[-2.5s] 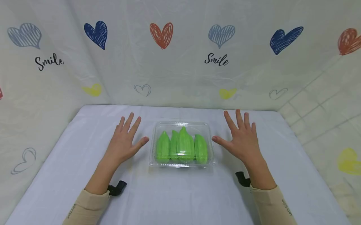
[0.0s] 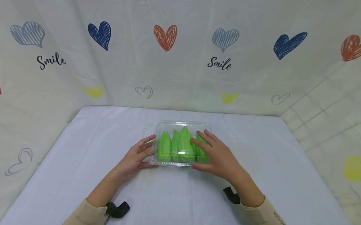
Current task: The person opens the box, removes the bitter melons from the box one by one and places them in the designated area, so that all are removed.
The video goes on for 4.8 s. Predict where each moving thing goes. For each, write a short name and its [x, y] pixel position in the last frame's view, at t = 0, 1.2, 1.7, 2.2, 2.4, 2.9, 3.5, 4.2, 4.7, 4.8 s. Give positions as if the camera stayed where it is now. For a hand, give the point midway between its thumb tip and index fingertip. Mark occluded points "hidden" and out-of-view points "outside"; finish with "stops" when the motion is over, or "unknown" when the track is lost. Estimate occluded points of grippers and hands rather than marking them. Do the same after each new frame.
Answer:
left hand: [158, 143] [158, 143] [159, 142] [161, 143] [161, 143] [160, 142] [164, 148] [164, 147] [168, 149] [165, 146]
right hand: [196, 154] [197, 154] [197, 154] [196, 152] [198, 151] [200, 150] [194, 153] [197, 149] [201, 143] [200, 140]

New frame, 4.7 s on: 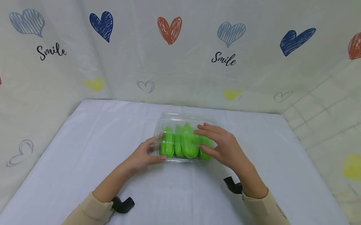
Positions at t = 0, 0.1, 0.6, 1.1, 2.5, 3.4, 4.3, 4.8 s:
clear plastic clamshell box: [186, 139] [185, 138] [186, 134] [186, 131] [185, 135] stops
left hand: [169, 145] [166, 142] [164, 137] stops
right hand: [203, 140] [202, 137] [217, 110] [223, 100] [217, 112] [221, 112] [224, 115] [223, 118]

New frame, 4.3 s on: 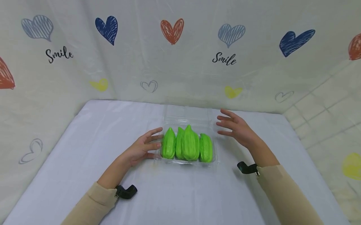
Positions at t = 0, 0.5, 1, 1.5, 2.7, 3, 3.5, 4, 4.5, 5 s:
green bitter melon: [191, 143] [191, 143] [191, 143] [191, 143] [191, 145] [191, 145] [192, 144] [195, 141] [202, 134] [207, 129]
right hand: [225, 116] [224, 119] [218, 123] [206, 130] [189, 140] [190, 141] [192, 141] [197, 136] [204, 131] [210, 126]

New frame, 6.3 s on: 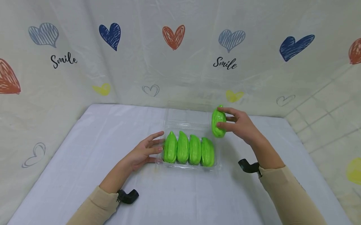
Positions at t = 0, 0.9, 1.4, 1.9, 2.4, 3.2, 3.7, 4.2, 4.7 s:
green bitter melon: [219, 122] [222, 119] [224, 118] [225, 118] [225, 118] [225, 120] stops
right hand: [222, 117] [226, 114] [228, 112] [229, 113] [229, 113] [229, 114] stops

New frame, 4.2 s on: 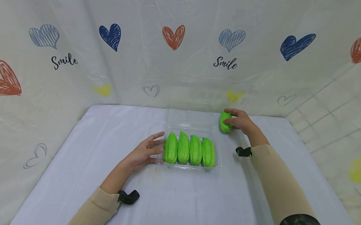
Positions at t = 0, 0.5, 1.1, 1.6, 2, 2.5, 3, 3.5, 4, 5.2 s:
right hand: [229, 116] [229, 116] [230, 115] [233, 113] [229, 113] [218, 119] [205, 126] [195, 136] [191, 146] [194, 152]

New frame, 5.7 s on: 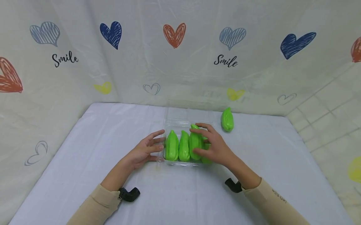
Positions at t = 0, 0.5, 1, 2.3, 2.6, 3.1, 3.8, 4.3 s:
green bitter melon: [196, 142] [198, 136] [201, 132] [211, 130] [215, 128] [220, 127] [227, 124] [232, 124]
right hand: [196, 141] [203, 130] [206, 127] [217, 127] [220, 126] [225, 124] [232, 122] [237, 121]

